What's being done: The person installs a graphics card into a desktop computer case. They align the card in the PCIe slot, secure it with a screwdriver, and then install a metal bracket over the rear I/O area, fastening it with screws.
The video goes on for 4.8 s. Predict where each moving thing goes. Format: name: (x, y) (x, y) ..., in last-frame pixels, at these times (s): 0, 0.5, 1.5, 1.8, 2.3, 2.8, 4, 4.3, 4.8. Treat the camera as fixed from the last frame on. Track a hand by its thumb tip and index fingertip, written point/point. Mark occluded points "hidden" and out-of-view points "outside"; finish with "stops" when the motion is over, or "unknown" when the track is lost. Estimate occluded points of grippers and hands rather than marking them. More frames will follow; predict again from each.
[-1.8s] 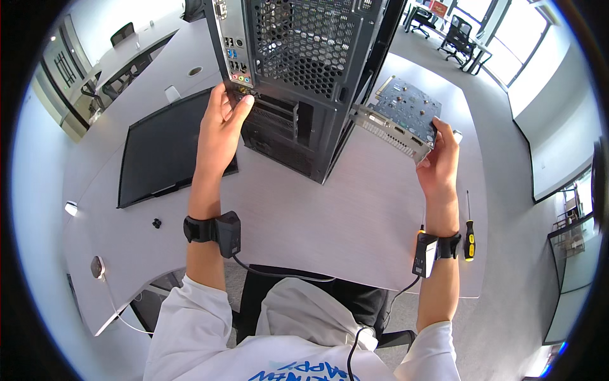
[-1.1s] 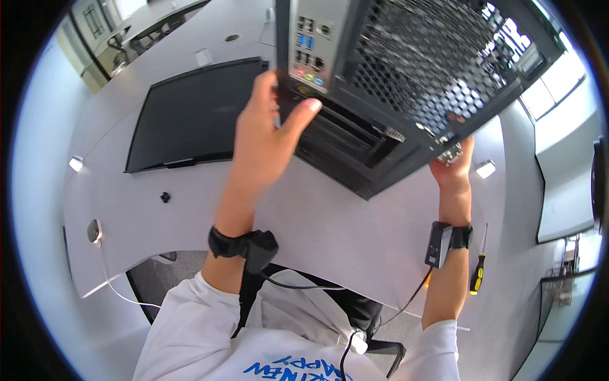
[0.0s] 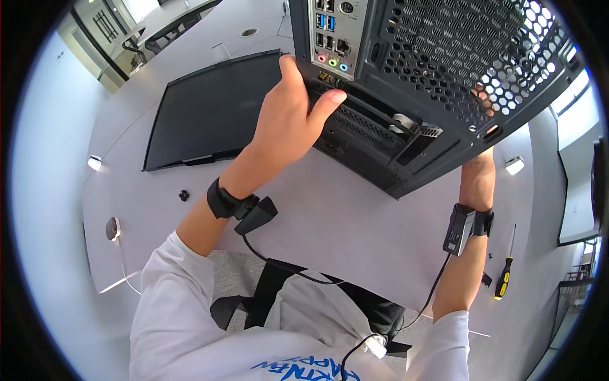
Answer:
graphics card: (415, 126) (417, 123) (383, 106) (386, 110) (385, 108) (379, 107) (367, 109) stops
left hand: (345, 91)/(303, 72) (347, 91)/(306, 74) (348, 97)/(311, 72) (349, 97)/(312, 73) (346, 97)/(311, 66) (340, 98)/(314, 59) (334, 97)/(312, 54) (327, 99)/(307, 70) (382, 168)/(373, 149)
right hand: (490, 131)/(474, 113) (488, 130)/(471, 111) (475, 112)/(453, 91) (469, 112)/(446, 94) (469, 110)/(437, 88) (475, 108)/(435, 86) (439, 103)/(419, 84) (446, 95)/(415, 95) (430, 97)/(408, 99)

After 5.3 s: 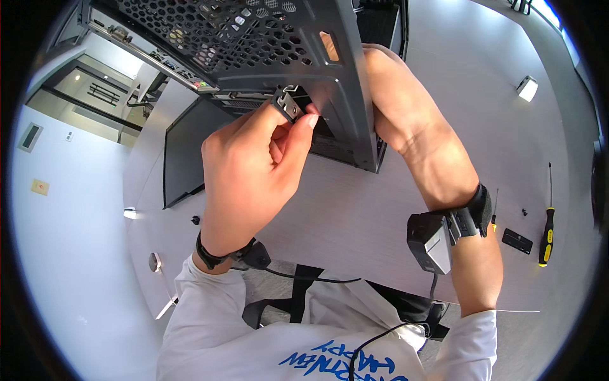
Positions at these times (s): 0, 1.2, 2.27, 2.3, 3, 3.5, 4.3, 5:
left hand: (308, 120)/(300, 118) (306, 115)/(304, 111) (301, 121)/(300, 128) (301, 121)/(300, 129) (301, 120)/(302, 125) (302, 118)/(299, 126) (304, 121)/(299, 132) (300, 109)/(282, 141)
right hand: (317, 38)/(303, 72) (317, 36)/(301, 67) (312, 34)/(299, 67) (312, 35)/(299, 69) (312, 33)/(301, 68) (311, 33)/(299, 69) (328, 25)/(311, 76) (484, 50)/(457, 71)

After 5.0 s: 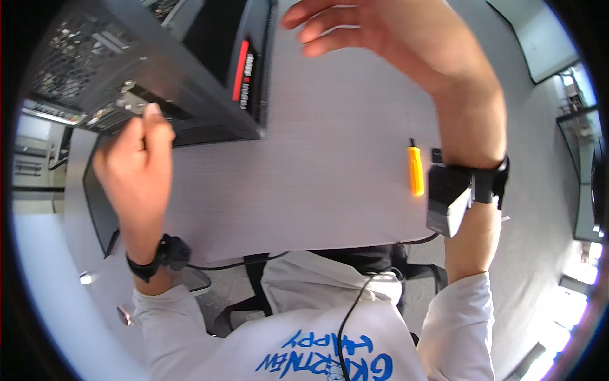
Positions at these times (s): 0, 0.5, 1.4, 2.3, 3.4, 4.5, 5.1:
graphics card: (107, 114) (106, 111) (107, 111) (107, 110) (120, 110) (106, 112) (103, 112)
small black screw: (447, 128) (447, 128) (448, 128) (452, 128) hidden (451, 184) (435, 164)
left hand: (160, 105)/(156, 142) (157, 101)/(156, 128) (156, 106)/(155, 129) (155, 105)/(154, 131) (172, 108)/(162, 138) (155, 106)/(151, 133) (150, 108)/(150, 131)
right hand: outside/(301, 5) (473, 136)/(469, 130) (451, 129)/(454, 122) (457, 131)/(458, 129) (459, 136)/(459, 136) (463, 177)/(452, 164) (442, 168)/(438, 157)

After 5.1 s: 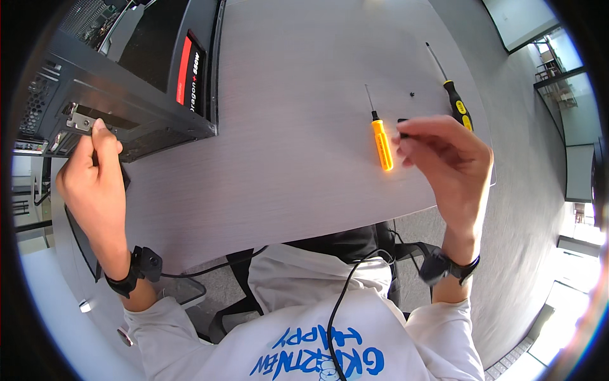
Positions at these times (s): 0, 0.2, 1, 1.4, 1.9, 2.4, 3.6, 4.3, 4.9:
graphics card: (62, 138) (61, 139) (59, 142) (62, 142) (74, 135) (81, 129) (74, 137) (83, 129) (83, 126)
small black screw: (402, 135) (435, 101) hidden hidden hidden (424, 103) stops
small black screw: (412, 94) (412, 94) (412, 94) (412, 91) (339, 94) (126, 156) hidden hidden hidden
left hand: (103, 126)/(107, 148) (102, 123)/(107, 145) (102, 126)/(107, 149) (104, 126)/(108, 151) (120, 121)/(113, 158) (123, 120)/(116, 153) (121, 125)/(116, 151) (127, 124)/(116, 148) (128, 122)/(118, 142)
right hand: (412, 139)/(406, 128) (441, 106)/(438, 98) (427, 102)/(428, 93) (415, 91)/(416, 86) (371, 118)/(371, 109) (175, 154)/(151, 137) (131, 133)/(114, 113) (119, 131)/(104, 109) (117, 123)/(104, 102)

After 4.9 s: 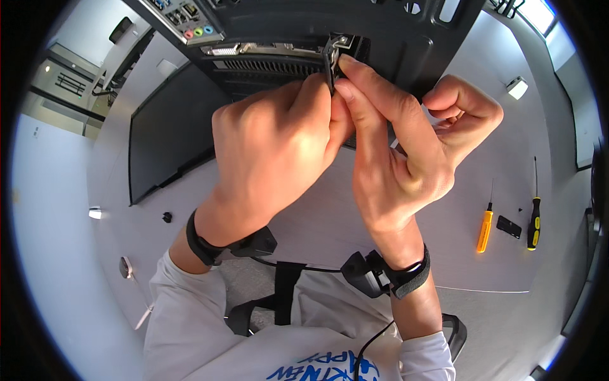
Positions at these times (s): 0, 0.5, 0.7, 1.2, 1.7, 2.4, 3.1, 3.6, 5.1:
graphics card: (269, 56) (271, 55) (274, 54) (276, 52) (284, 53) (288, 49) (295, 47) (296, 46) (300, 43)
left hand: (333, 96)/(313, 107) (335, 93)/(309, 114) (332, 93)/(309, 113) (325, 95)/(313, 110) (332, 99)/(323, 101) (338, 103)/(318, 119) (350, 105)/(324, 113) (350, 108)/(322, 119) (356, 108)/(327, 119)
right hand: (337, 92)/(355, 64) (353, 93)/(355, 65) (350, 91)/(356, 68) (354, 97)/(360, 66) (361, 96)/(363, 67) (374, 86)/(370, 70) (376, 86)/(370, 66) (374, 84)/(376, 63) (379, 81)/(382, 73)

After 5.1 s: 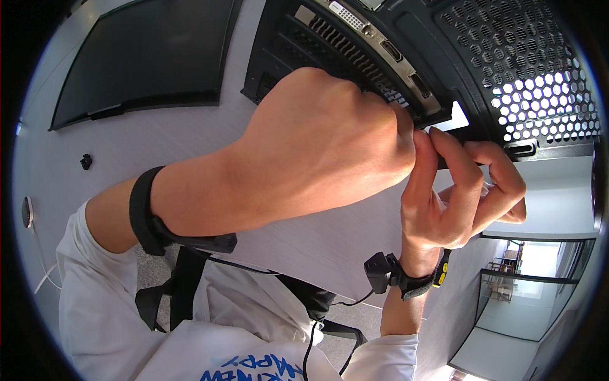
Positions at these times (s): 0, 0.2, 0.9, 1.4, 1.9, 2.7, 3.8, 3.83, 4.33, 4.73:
graphics card: (373, 53) (371, 53) (373, 52) (372, 51) (374, 52) (389, 57) (382, 55) stops
left hand: (378, 135)/(357, 133) (375, 136)/(356, 133) (374, 135)/(357, 131) (374, 136)/(356, 129) (374, 135)/(356, 133) (374, 157)/(360, 153) (368, 150)/(357, 151) (368, 150)/(356, 150) (368, 151)/(351, 152) (379, 152)/(360, 150)
right hand: (417, 130)/(433, 131) (416, 130)/(432, 127) (414, 130)/(430, 126) (418, 130)/(429, 125) (419, 133)/(428, 127) (430, 138)/(430, 146) (422, 147)/(422, 144) (423, 147)/(422, 144) (425, 147)/(434, 138) (435, 147)/(434, 138)

